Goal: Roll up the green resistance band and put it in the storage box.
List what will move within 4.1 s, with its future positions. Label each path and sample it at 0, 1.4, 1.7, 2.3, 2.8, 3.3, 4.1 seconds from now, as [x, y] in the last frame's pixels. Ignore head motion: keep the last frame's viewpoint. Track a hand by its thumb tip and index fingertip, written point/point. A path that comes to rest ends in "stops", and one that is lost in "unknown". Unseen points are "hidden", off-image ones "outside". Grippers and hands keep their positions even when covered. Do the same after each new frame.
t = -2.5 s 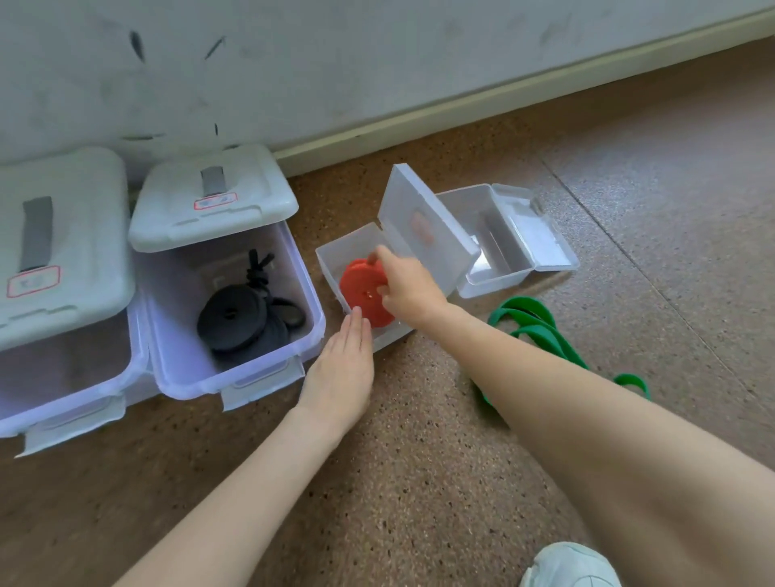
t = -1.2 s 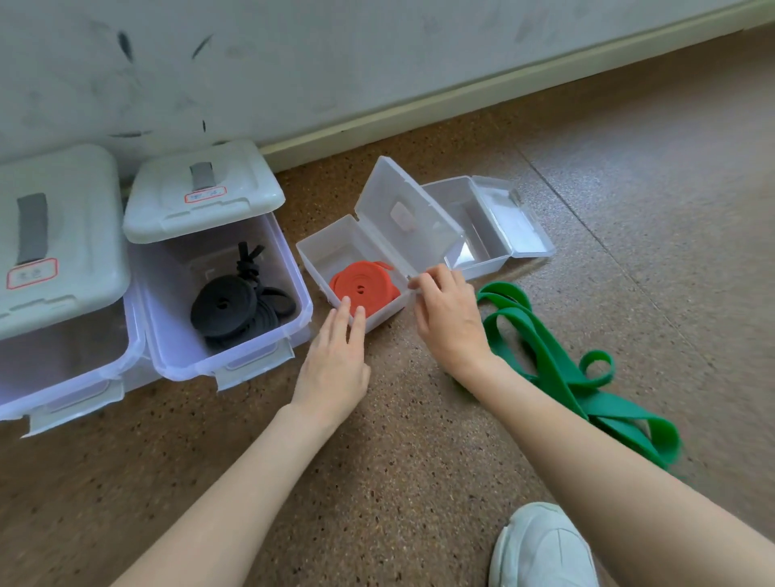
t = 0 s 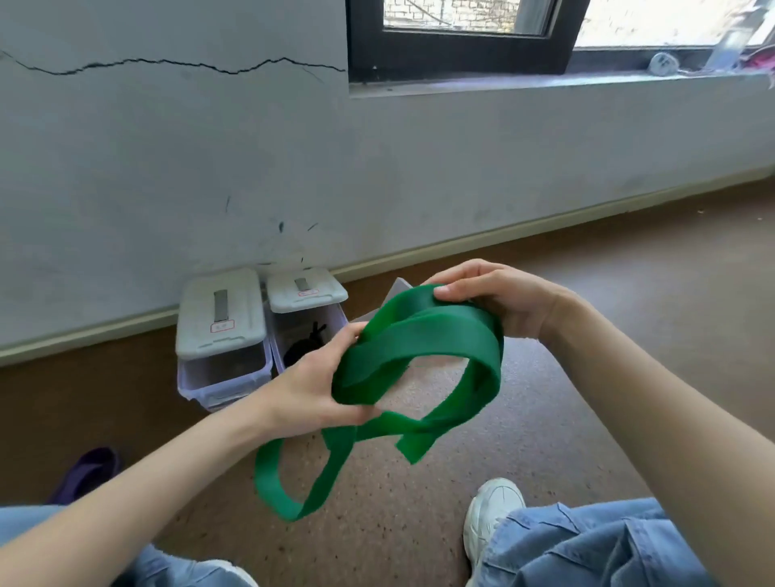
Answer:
green resistance band: [406, 357] [311, 426] [335, 415] [326, 434] [319, 402] [345, 397] [335, 423]
left hand: [384, 401]/[390, 332] [299, 291]/[301, 275] [378, 388]/[370, 374] [364, 358]/[361, 349] [314, 298]/[316, 295] [352, 381]/[352, 365] [361, 349]/[364, 334]
right hand: [427, 298]/[407, 304] [397, 311]/[395, 291] [378, 281]/[363, 225] [363, 361]/[365, 356] [389, 387]/[384, 303] [380, 320]/[370, 313] [359, 386]/[354, 335]

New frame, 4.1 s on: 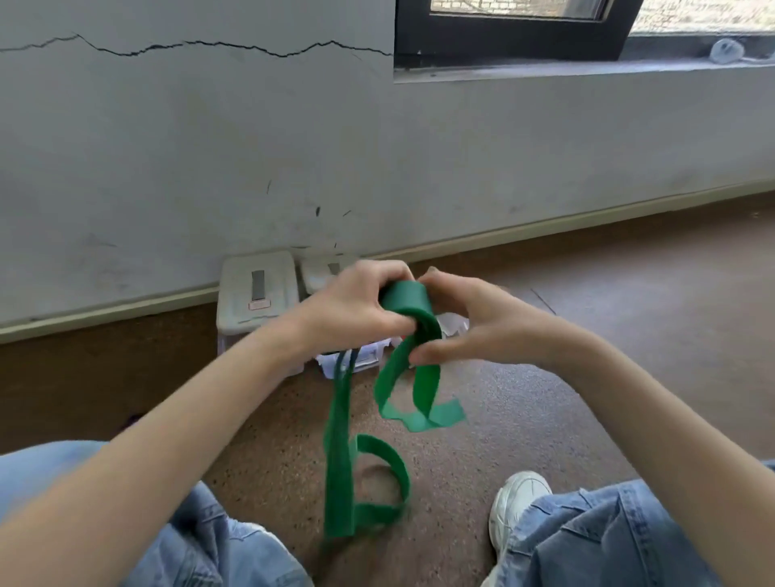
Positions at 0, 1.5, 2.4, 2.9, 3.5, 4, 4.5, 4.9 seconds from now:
green resistance band: [385, 393] [391, 394] [415, 428] [430, 433] [423, 434] [426, 432] [441, 417] [417, 398]
left hand: [411, 324]/[418, 308] [377, 390]/[383, 390] [402, 361]/[406, 360] [397, 346]/[406, 341] [403, 326]/[398, 334] [395, 337]/[394, 329] [406, 354]/[416, 330] [410, 326]/[416, 313]
right hand: [409, 360]/[404, 310] [425, 321]/[417, 312] [433, 414]/[413, 346] [410, 362]/[406, 341] [401, 341]/[410, 323] [398, 360]/[402, 338] [402, 364]/[397, 323] [393, 347]/[420, 321]

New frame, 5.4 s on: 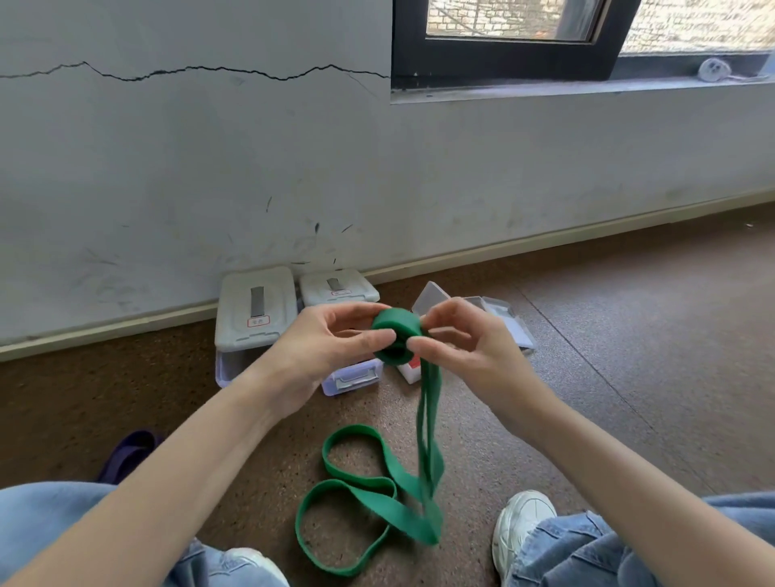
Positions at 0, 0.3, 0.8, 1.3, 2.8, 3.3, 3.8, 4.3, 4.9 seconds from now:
green resistance band: [412, 381] [416, 382] [406, 339] [407, 347] [408, 337] [413, 323] [397, 289] [415, 334] [401, 317]
left hand: [390, 339]/[397, 313] [405, 382]/[407, 341] [395, 335]/[409, 313] [406, 362]/[408, 325] [399, 353]/[405, 307] [400, 345]/[400, 297] [382, 306]/[383, 277] [404, 353]/[408, 309] [386, 344]/[392, 307]
right hand: [407, 347]/[422, 326] [412, 371]/[403, 340] [408, 339]/[421, 310] [410, 354]/[420, 312] [417, 354]/[418, 309] [426, 329]/[429, 296] [415, 328]/[433, 295] [434, 314]/[413, 287] [432, 320]/[429, 287]

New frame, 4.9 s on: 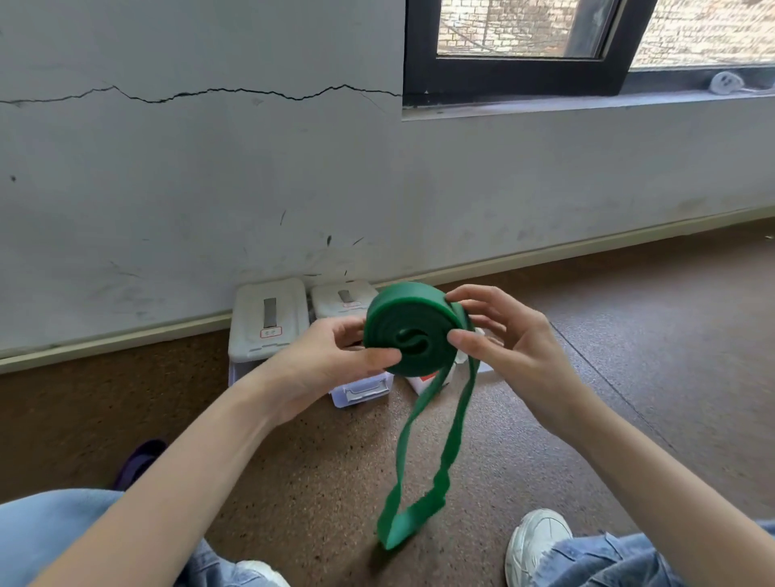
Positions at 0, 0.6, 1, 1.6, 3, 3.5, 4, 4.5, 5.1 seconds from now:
green resistance band: [414, 332] [419, 317] [424, 362] [414, 375] [418, 395] [406, 375] [415, 375] [436, 410] [446, 357]
left hand: [400, 359]/[405, 322] [401, 334]/[403, 301] [413, 375]/[414, 333] [409, 375]/[413, 328] [402, 393]/[409, 353] [390, 389]/[396, 355] [392, 361]/[397, 350] [418, 391]/[419, 365] [431, 345]/[431, 352]
right hand: [445, 336]/[441, 302] [440, 337]/[454, 311] [430, 357]/[425, 317] [437, 368]/[436, 339] [434, 382]/[427, 351] [437, 369]/[448, 357] [446, 366]/[441, 343] [450, 353]/[432, 346] [433, 377]/[468, 343]

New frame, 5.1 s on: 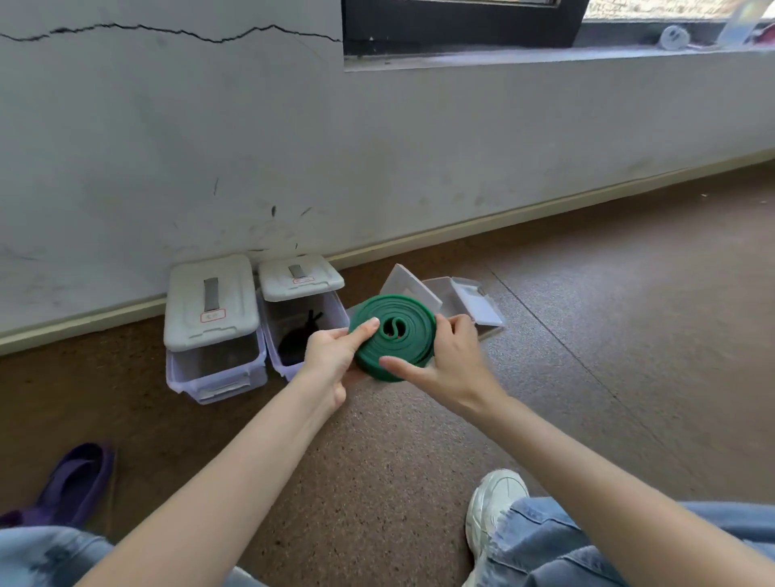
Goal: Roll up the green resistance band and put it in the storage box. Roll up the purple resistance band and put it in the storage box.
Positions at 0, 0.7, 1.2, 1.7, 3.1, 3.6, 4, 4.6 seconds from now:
green resistance band: [392, 336] [477, 310] [463, 303] [458, 318] stops
purple resistance band: [67, 490] [67, 490] [67, 490] [67, 490] [67, 490] outside outside [155, 540]
small clear box with latched hinged lid: [460, 305] [460, 305] [464, 311] [466, 307] [460, 323] stops
left hand: [380, 322]/[381, 329] [448, 339]/[444, 325] [454, 345]/[458, 326] [441, 345]/[454, 323] [261, 436]/[263, 423] outside [139, 520]/[136, 509] [227, 408]/[204, 414]
right hand: [382, 357]/[420, 317] [467, 318]/[485, 311] [457, 311]/[466, 310] [450, 336]/[469, 316] [312, 379]/[311, 388] [138, 562]/[148, 543] [188, 522]/[183, 513] [259, 328]/[253, 304]

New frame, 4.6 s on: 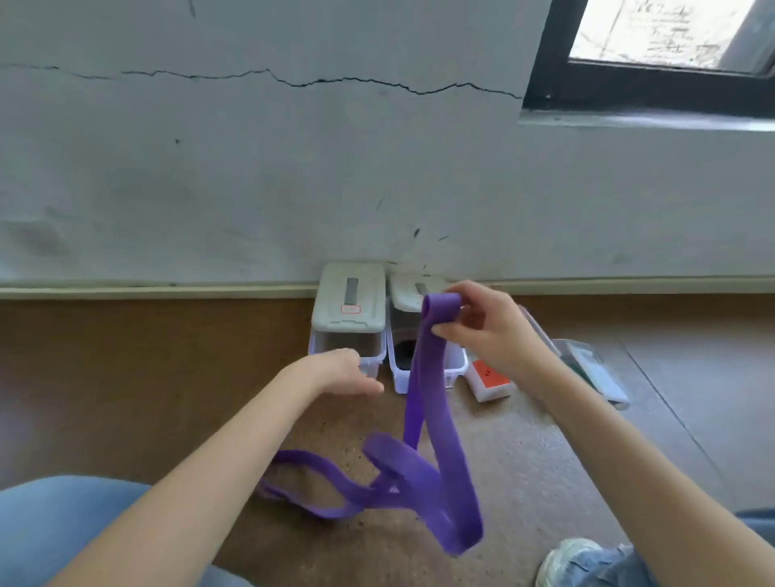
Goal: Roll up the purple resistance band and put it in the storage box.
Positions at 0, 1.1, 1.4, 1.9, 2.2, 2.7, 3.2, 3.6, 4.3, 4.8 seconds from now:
purple resistance band: [418, 448] [423, 447] [495, 422] [455, 397] [470, 433] [436, 376] [440, 415] [398, 377] [430, 419] [416, 424]
left hand: [382, 385]/[358, 384] [387, 271]/[377, 262] [439, 356]/[441, 307] [425, 299]/[416, 288] [445, 410]/[448, 359] [402, 395]/[399, 320] [429, 342]/[434, 319] [386, 292]/[396, 282] [433, 354]/[433, 340] [441, 378]/[435, 354]
right hand: [437, 329]/[437, 308] [431, 397]/[432, 388] [464, 336]/[466, 320] [439, 393]/[444, 388] [440, 356]/[447, 345] [465, 335]/[472, 329] [433, 382]/[439, 372] [415, 393]/[416, 368] [441, 381]/[445, 370] [435, 367]/[429, 350]

